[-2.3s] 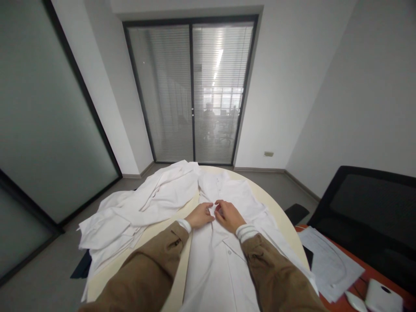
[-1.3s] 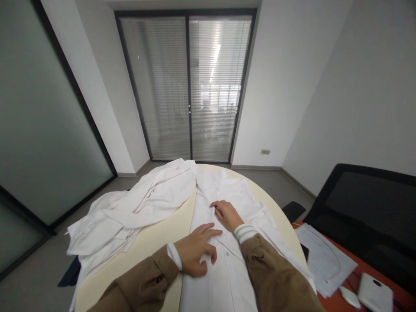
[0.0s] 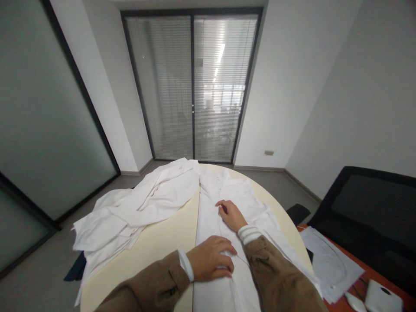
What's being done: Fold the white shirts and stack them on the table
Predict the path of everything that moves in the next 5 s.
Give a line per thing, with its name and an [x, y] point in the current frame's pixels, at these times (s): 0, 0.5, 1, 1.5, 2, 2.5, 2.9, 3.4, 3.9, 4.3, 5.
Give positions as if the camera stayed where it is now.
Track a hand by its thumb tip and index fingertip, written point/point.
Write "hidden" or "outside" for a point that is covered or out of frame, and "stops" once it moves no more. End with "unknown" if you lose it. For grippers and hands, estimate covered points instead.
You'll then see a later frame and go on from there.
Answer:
white button-up shirt: [226, 238] [225, 244] [221, 234] [216, 221] [215, 218] [221, 223] [228, 236] [235, 243] [240, 244] [233, 244] [230, 245]
left hand: [233, 280]/[233, 272] [213, 235]/[218, 222] [208, 220]/[211, 215] [205, 221]/[207, 206] [208, 220]/[209, 203] [211, 224]/[214, 210] [212, 233]/[218, 220] [217, 263]/[230, 242] [216, 264]/[226, 236] [198, 244]/[213, 226] [208, 251]/[218, 231]
right hand: [220, 208]/[216, 206] [217, 218]/[217, 212] [210, 190]/[211, 187] [203, 178]/[205, 178] [204, 178]/[209, 174] [208, 196]/[214, 198] [216, 209]/[223, 210] [222, 214]/[222, 209] [267, 206]/[271, 212] [258, 208]/[267, 214] [244, 201]/[247, 197]

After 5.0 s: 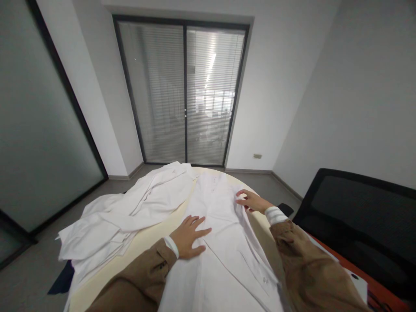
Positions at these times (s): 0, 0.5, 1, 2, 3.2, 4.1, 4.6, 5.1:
white button-up shirt: [222, 243] [217, 241] [217, 241] [214, 230] [209, 234] [207, 232] stops
left hand: [202, 250]/[211, 230] [202, 252]/[210, 230] [200, 252]/[209, 232] [245, 262]/[247, 258] [210, 270]/[218, 270] [206, 298]/[207, 296] [194, 306]/[192, 302] [195, 306]/[187, 307]
right hand: [235, 201]/[237, 198] [222, 211]/[217, 207] [222, 222]/[215, 214] [223, 223]/[216, 214] [213, 206]/[213, 205] [212, 205]/[210, 205] stops

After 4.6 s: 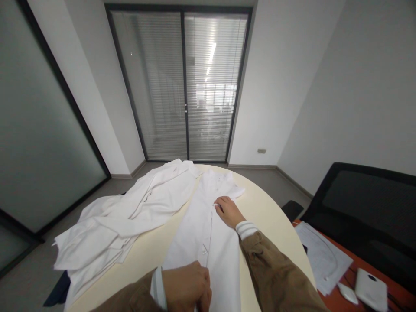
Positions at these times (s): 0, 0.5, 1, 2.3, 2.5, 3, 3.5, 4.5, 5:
white button-up shirt: [210, 238] [209, 240] [218, 259] [224, 224] [223, 222] [222, 218] [221, 217] [221, 221] [226, 245]
left hand: outside outside [226, 253]/[230, 241] [221, 250]/[228, 229] [219, 249]/[227, 228] [222, 249]/[227, 226] [222, 247]/[226, 226] [224, 250]/[226, 227] [226, 239]/[226, 222]
right hand: [216, 206]/[214, 206] [215, 208]/[214, 205] [217, 218]/[216, 212] unknown

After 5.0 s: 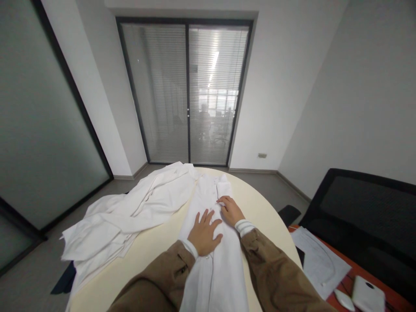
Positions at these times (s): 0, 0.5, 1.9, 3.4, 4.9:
white button-up shirt: [221, 243] [218, 245] [210, 237] [208, 240] [210, 231]
left hand: [221, 236]/[222, 221] [215, 262]/[223, 257] [222, 311]/[210, 296] [199, 228]/[204, 220] [193, 195]/[192, 197]

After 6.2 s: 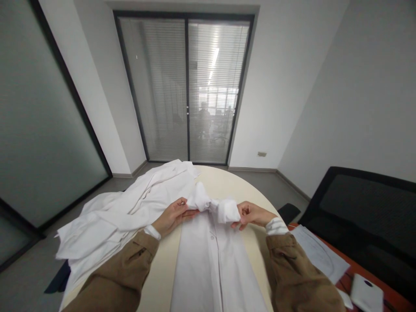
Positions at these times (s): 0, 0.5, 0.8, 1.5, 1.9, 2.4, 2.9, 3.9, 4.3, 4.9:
white button-up shirt: [212, 244] [212, 245] [212, 231] [211, 233] [211, 233] [211, 233] [210, 233] [210, 221] [210, 224] [210, 231]
left hand: [190, 206]/[187, 206] [194, 220]/[195, 216] [197, 206]/[198, 206] [192, 219]/[192, 222] [194, 229]/[194, 213] [195, 230]/[195, 211] [188, 215]/[185, 221] [193, 214]/[189, 204] [191, 216]/[188, 207] [188, 235]/[186, 213]
right hand: [239, 222]/[241, 219] [229, 220]/[236, 221] [225, 211]/[230, 208] [226, 214]/[227, 203] [229, 214]/[228, 199] [228, 219]/[223, 203] [229, 204]/[232, 209] [227, 210]/[230, 202] [227, 216]/[228, 201] [232, 238]/[219, 219]

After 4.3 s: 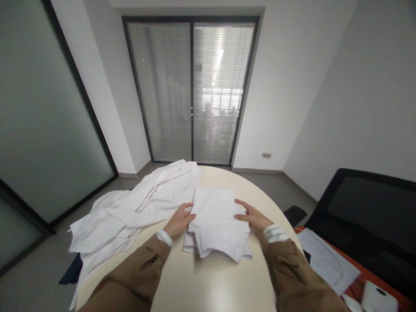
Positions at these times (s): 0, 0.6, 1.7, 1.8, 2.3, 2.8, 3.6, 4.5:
white button-up shirt: [216, 224] [216, 231] [216, 236] [216, 236] [215, 244] [212, 248] stops
left hand: [198, 216]/[194, 207] [195, 235]/[192, 212] [193, 233]/[192, 215] [192, 238]/[191, 214] [189, 221]/[192, 214] [190, 206]/[187, 192] [190, 203]/[191, 193] [187, 195]/[191, 194]
right hand: [234, 217]/[234, 202] [239, 239]/[225, 220] [239, 202]/[236, 199] [238, 201]/[238, 195] [236, 204]/[231, 195] [233, 203]/[230, 197] [232, 203]/[232, 201] [233, 200]/[231, 199]

